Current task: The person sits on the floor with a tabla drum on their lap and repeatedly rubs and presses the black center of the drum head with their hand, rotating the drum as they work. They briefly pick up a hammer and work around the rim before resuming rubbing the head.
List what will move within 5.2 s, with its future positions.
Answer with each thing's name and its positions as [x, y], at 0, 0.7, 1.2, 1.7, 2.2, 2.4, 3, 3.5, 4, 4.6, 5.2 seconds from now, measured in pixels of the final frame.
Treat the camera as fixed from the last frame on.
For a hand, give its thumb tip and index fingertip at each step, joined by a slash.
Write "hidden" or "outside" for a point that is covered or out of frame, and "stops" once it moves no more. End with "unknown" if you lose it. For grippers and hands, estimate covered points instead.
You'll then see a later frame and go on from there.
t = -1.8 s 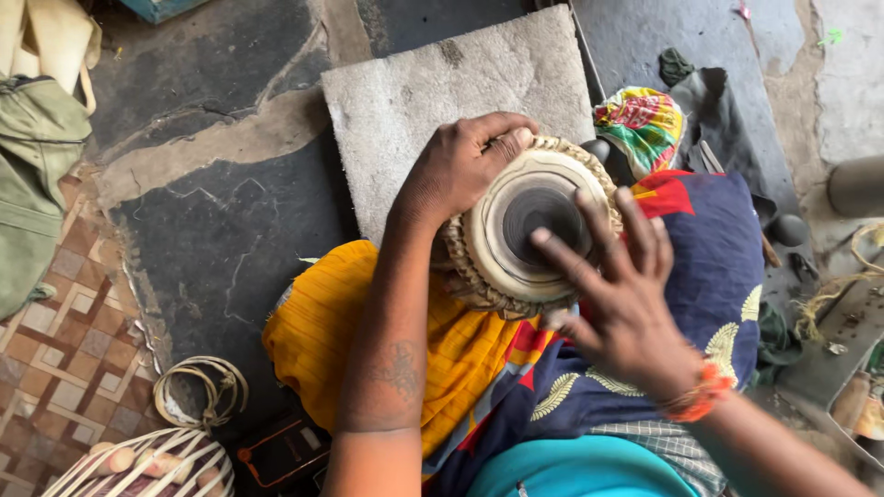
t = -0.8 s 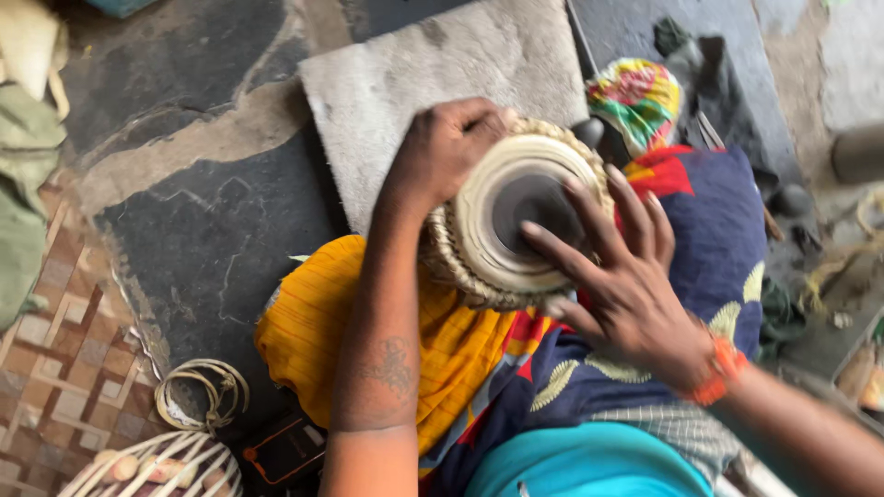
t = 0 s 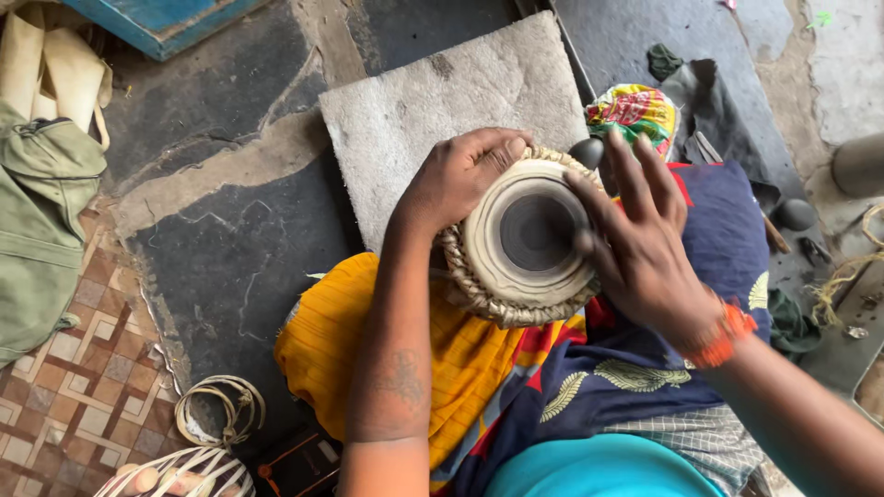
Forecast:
small tabla drum with black center and braided rim: [530, 236] [528, 234] [530, 234] [538, 233] [543, 229] [539, 232] [535, 226] [540, 220] [542, 222] [538, 220] [529, 222]
left hand: [523, 147]/[526, 136] [514, 140]/[521, 140] [500, 140]/[496, 145] [542, 152]/[539, 131] [541, 151]/[538, 135] [539, 150]/[536, 134] [508, 143]/[498, 142] [529, 141]/[527, 127] [523, 142]/[526, 129] [516, 139]/[524, 127] [526, 131]/[520, 120]
right hand: [577, 236]/[570, 179] [548, 291]/[539, 225] [523, 313]/[519, 239] [575, 259]/[582, 188] [555, 312]/[543, 231] [558, 298]/[550, 220] [552, 272]/[554, 210] [560, 282]/[554, 214] [553, 294]/[544, 219] [537, 304]/[535, 232] [571, 263]/[556, 207]

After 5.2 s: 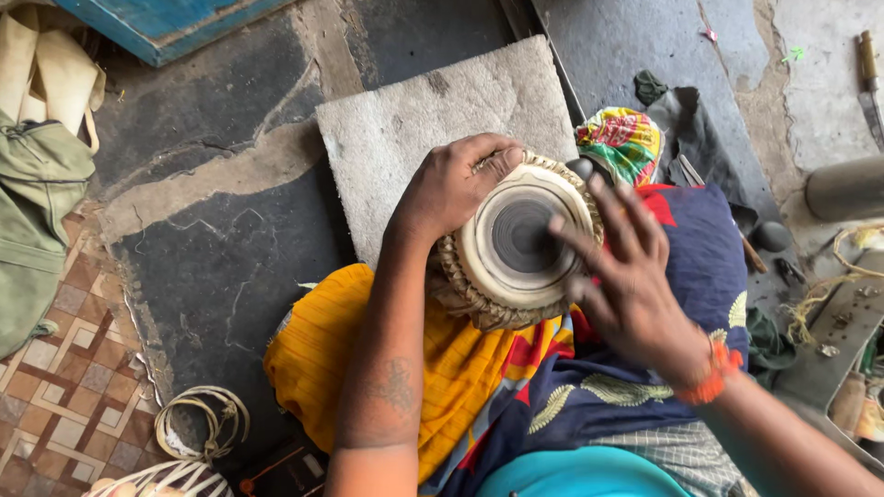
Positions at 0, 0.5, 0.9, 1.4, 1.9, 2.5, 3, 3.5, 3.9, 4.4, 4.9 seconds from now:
small tabla drum with black center and braided rim: [522, 240] [523, 242] [522, 244] [514, 245] [515, 244] [511, 250] [512, 248] [502, 248] [512, 251] stops
left hand: [521, 153]/[515, 142] [514, 152]/[509, 147] [503, 151]/[497, 144] [511, 162]/[507, 149] [514, 159]/[508, 150] [508, 162]/[505, 152] [504, 164]/[502, 156] [457, 160]/[439, 176] [510, 162]/[511, 152] [503, 160]/[512, 155] [500, 163]/[510, 158]
right hand: [563, 281]/[549, 227] [533, 314]/[523, 244] [514, 310]/[513, 244] [556, 265]/[556, 204] [529, 317]/[514, 243] [532, 316]/[524, 242] [525, 308]/[515, 241] [556, 237]/[571, 174] [550, 286]/[547, 219] [528, 321]/[516, 247] [524, 330]/[525, 254]

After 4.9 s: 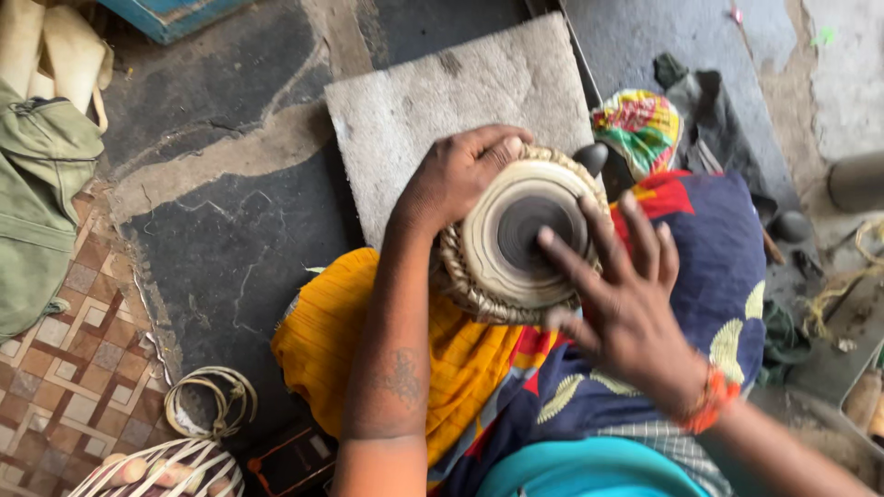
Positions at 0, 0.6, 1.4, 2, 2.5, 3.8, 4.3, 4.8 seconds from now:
small tabla drum with black center and braided rim: [525, 236] [533, 232] [533, 233] [525, 234] [535, 225] [524, 233] [531, 224] [519, 260]
left hand: [516, 141]/[526, 137] [536, 137]/[533, 137] [527, 137]/[529, 135] [475, 130]/[447, 172] [522, 137]/[527, 133] [510, 139]/[514, 138] [485, 145]/[504, 152] [491, 172]/[503, 171]
right hand: [538, 313]/[540, 235] [583, 233]/[587, 170] [553, 296]/[548, 225] [575, 234]/[588, 167] [549, 300]/[540, 226] [546, 308]/[556, 242] [428, 366]/[371, 319] [648, 101]/[687, 28]

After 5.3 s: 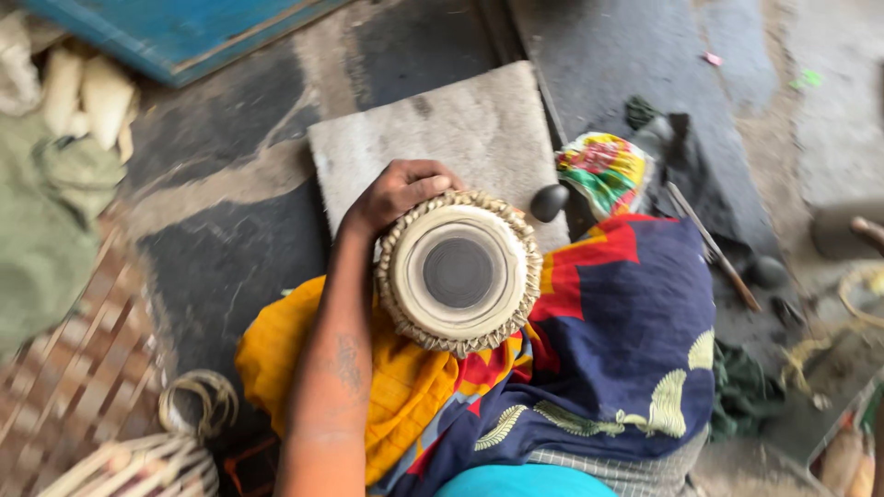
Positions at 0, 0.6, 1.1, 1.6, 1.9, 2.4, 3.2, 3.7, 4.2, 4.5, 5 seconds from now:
left hand: [444, 190]/[457, 200] [527, 274]/[531, 202] [548, 303]/[557, 237] [521, 264]/[500, 184] [525, 263]/[508, 187] [521, 271]/[502, 198] [540, 301]/[517, 224] [535, 294]/[531, 219] [531, 285]/[501, 199] [532, 286]/[503, 206] [538, 271]/[503, 189]
right hand: [812, 222]/[839, 212] [845, 290]/[867, 292] outside [804, 327]/[830, 331] [800, 325]/[797, 334] [759, 336]/[780, 347] [714, 371]/[737, 347] [682, 382]/[692, 362] [671, 360]/[696, 337] [688, 397]/[692, 372] [665, 386]/[668, 362]

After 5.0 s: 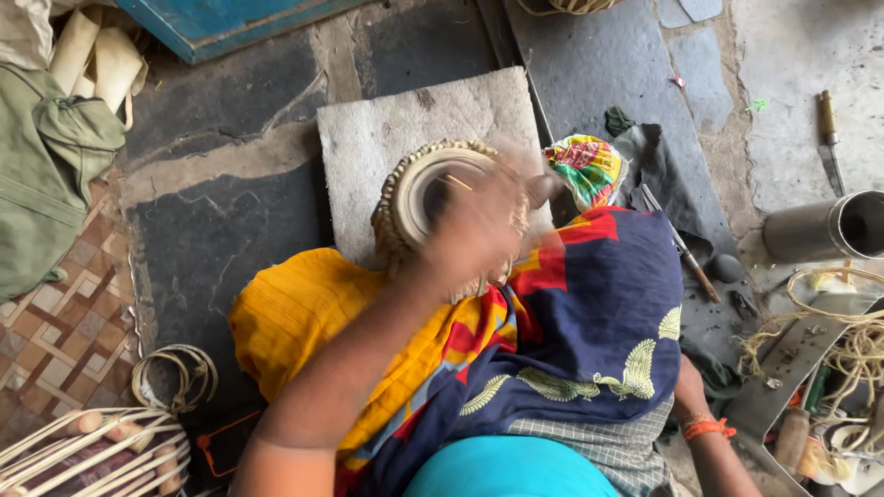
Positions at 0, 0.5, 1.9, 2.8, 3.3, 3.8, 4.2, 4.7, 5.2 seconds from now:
small tabla drum with black center and braided rim: [450, 215] [450, 215] [450, 215] [450, 215] [474, 227] [478, 205] [463, 204] [460, 223] [469, 216]
left hand: [541, 212]/[513, 141] [518, 185]/[479, 123] [500, 180]/[506, 124] [555, 248]/[542, 170] [438, 248]/[437, 225] [423, 164]/[436, 139] [403, 164]/[417, 139] [416, 163]/[416, 143] [421, 152]/[431, 145]
right hand: [643, 357]/[646, 337] [654, 359]/[658, 355] [639, 211]/[652, 189] [611, 294]/[626, 296] [531, 146]/[517, 155] [491, 134]/[501, 110] [467, 169]/[466, 162] [468, 200]/[472, 185] [471, 148]/[476, 130]

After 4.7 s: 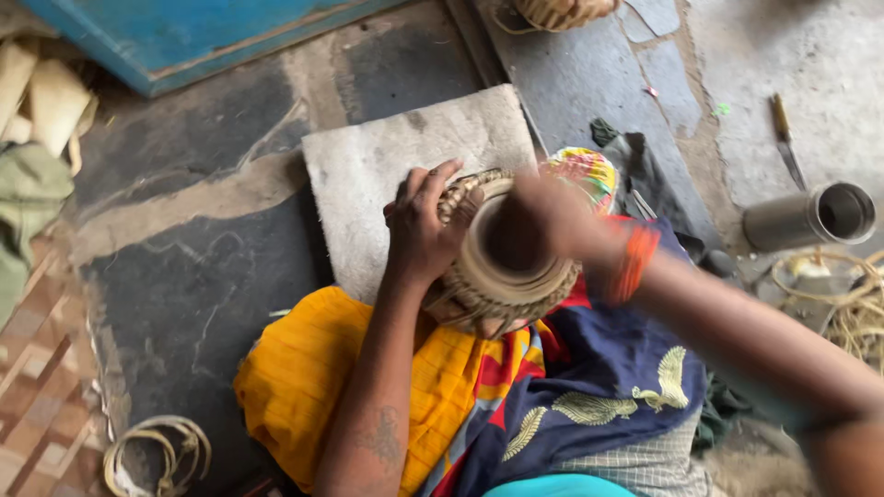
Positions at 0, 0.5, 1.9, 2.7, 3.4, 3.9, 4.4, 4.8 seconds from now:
small tabla drum with black center and braided rim: [503, 248] [515, 242] [521, 241] stops
left hand: [470, 190]/[457, 168] [473, 178]/[477, 169] [480, 178]/[486, 168] [469, 184]/[480, 172] [471, 178]/[478, 169] [468, 178]/[478, 168] stops
right hand: [517, 225]/[520, 208] [535, 170]/[536, 151] [543, 171]/[543, 134] [535, 165]/[531, 141] [552, 158]/[546, 131] [537, 202]/[519, 186] [549, 254]/[533, 235] [541, 220]/[531, 207]

